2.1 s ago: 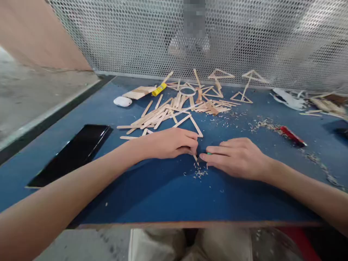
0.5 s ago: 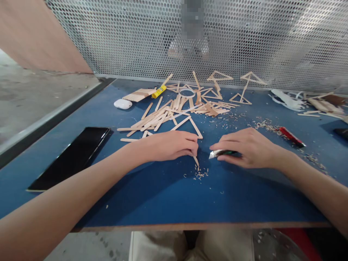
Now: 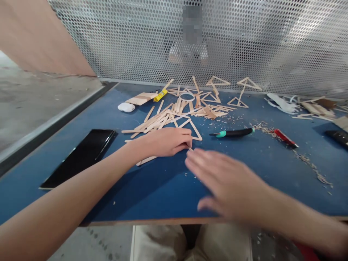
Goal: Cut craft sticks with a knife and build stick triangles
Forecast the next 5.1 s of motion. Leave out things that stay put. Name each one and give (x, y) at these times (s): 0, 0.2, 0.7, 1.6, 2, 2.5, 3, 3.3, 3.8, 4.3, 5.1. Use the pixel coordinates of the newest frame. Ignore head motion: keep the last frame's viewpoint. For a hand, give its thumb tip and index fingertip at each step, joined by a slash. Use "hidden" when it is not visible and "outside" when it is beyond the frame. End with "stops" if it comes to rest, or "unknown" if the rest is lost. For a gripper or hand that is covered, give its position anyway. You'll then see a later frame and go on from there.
black and teal utility knife: (234, 133) (234, 133) (234, 133) (231, 139) (229, 146) (212, 155) (219, 144) (220, 145) (211, 154) (211, 153) (213, 150)
short wooden craft stick: (190, 149) (191, 150) (190, 150) (190, 152) (192, 157) (192, 156) (190, 152) (190, 152) (191, 156) stops
left hand: (187, 146)/(189, 150) (189, 146)/(189, 151) (188, 147)/(189, 151) (190, 147)/(190, 153) (192, 152)/(192, 157) (192, 152)/(192, 157) (193, 154)/(195, 141) (191, 153)/(194, 147) (190, 153)/(191, 156) (190, 155)/(192, 158) (194, 156)/(192, 161)
right hand: (199, 202)/(189, 163) (157, 256)/(153, 204) (215, 194)/(224, 158) (219, 144)/(218, 131) (218, 154)/(212, 152) (210, 158)/(205, 154) (216, 145)/(212, 142) (215, 147)/(210, 144) (209, 156)/(199, 151) (212, 152)/(199, 152) (209, 153)/(210, 149)

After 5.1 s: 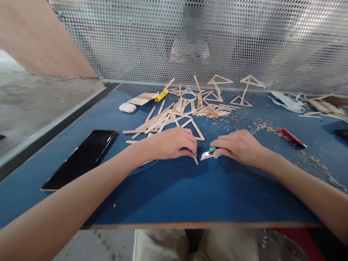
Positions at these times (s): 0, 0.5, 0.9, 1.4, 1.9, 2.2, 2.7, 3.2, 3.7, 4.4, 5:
black and teal utility knife: (217, 152) (213, 153) (214, 153) (214, 154) (215, 155) (217, 157) (230, 132) (224, 128) (221, 129) stops
left hand: (197, 157)/(195, 162) (196, 157)/(194, 161) (196, 157)/(194, 160) (196, 155)/(194, 161) (196, 156)/(195, 162) (196, 156)/(194, 161) (195, 154)/(197, 162) (196, 156)/(202, 147) (197, 157)/(200, 151) (197, 159)/(201, 153) (197, 159)/(198, 159)
right hand: (213, 154)/(214, 149) (207, 159)/(208, 149) (208, 160)/(207, 150) (210, 161)/(206, 151) (211, 161)/(206, 152) (213, 164)/(205, 153) (223, 142)/(223, 137) (219, 134)/(215, 126) (218, 136)/(214, 125) stops

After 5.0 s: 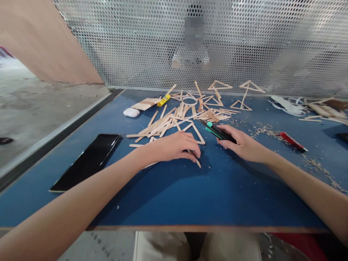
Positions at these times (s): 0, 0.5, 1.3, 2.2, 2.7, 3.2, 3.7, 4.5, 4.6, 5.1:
black and teal utility knife: (220, 132) (225, 125) (222, 146) (222, 157) (229, 145) (218, 158) (216, 159) (218, 162) (219, 162) (225, 163)
short wooden craft stick: (196, 159) (196, 160) (195, 165) (195, 167) stops
left hand: (197, 162)/(199, 162) (196, 161)/(197, 160) (195, 161)/(194, 165) (195, 164)/(194, 167) (197, 165)/(194, 166) (193, 163)/(191, 167) (193, 164)/(192, 168) stops
right hand: (219, 141)/(213, 130) (225, 134)/(219, 126) (230, 155)/(216, 141) (229, 160)/(217, 154) (232, 149)/(224, 142) (224, 158)/(208, 157) (228, 159)/(204, 163) (226, 162)/(204, 162) (226, 162)/(204, 163) (231, 159)/(211, 162)

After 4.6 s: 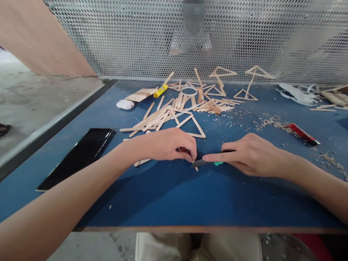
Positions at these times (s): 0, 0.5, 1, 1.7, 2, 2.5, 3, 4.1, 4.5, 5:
right hand: (228, 158)/(204, 158) (234, 155)/(211, 158) (223, 159)/(202, 160) (224, 165)/(204, 163) (232, 163)/(212, 162) (221, 159)/(201, 159) (224, 162)/(203, 160) (223, 160)/(200, 160) (220, 163)/(202, 159) (220, 163)/(201, 159)

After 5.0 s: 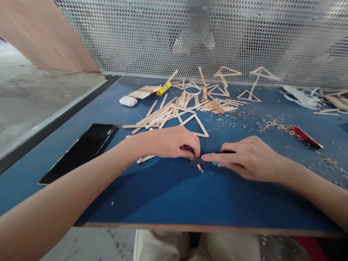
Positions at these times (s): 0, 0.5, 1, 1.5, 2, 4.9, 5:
black and teal utility knife: (218, 157) (220, 161) (225, 160) (224, 156) (226, 158) hidden hidden
right hand: (223, 163)/(204, 158) (224, 169)/(204, 162) (234, 157)/(212, 159) (231, 155)/(208, 159) (235, 156)/(214, 158) unknown

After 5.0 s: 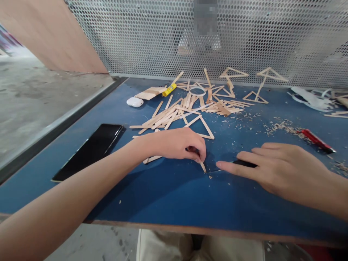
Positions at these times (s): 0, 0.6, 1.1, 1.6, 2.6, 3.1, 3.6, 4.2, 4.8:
black and teal utility knife: hidden (244, 159) (231, 160) (256, 149) (261, 123) stops
short wooden craft stick: (202, 165) (201, 165) (201, 165) (201, 165) (201, 144) (215, 131) (215, 138) stops
left hand: (200, 161)/(202, 166) (199, 161)/(202, 167) (199, 161)/(202, 166) (200, 160)/(201, 167) (199, 139)/(197, 140) (219, 130)/(217, 131) (215, 135)/(212, 137) (218, 150)/(214, 149) (218, 147)/(212, 151)

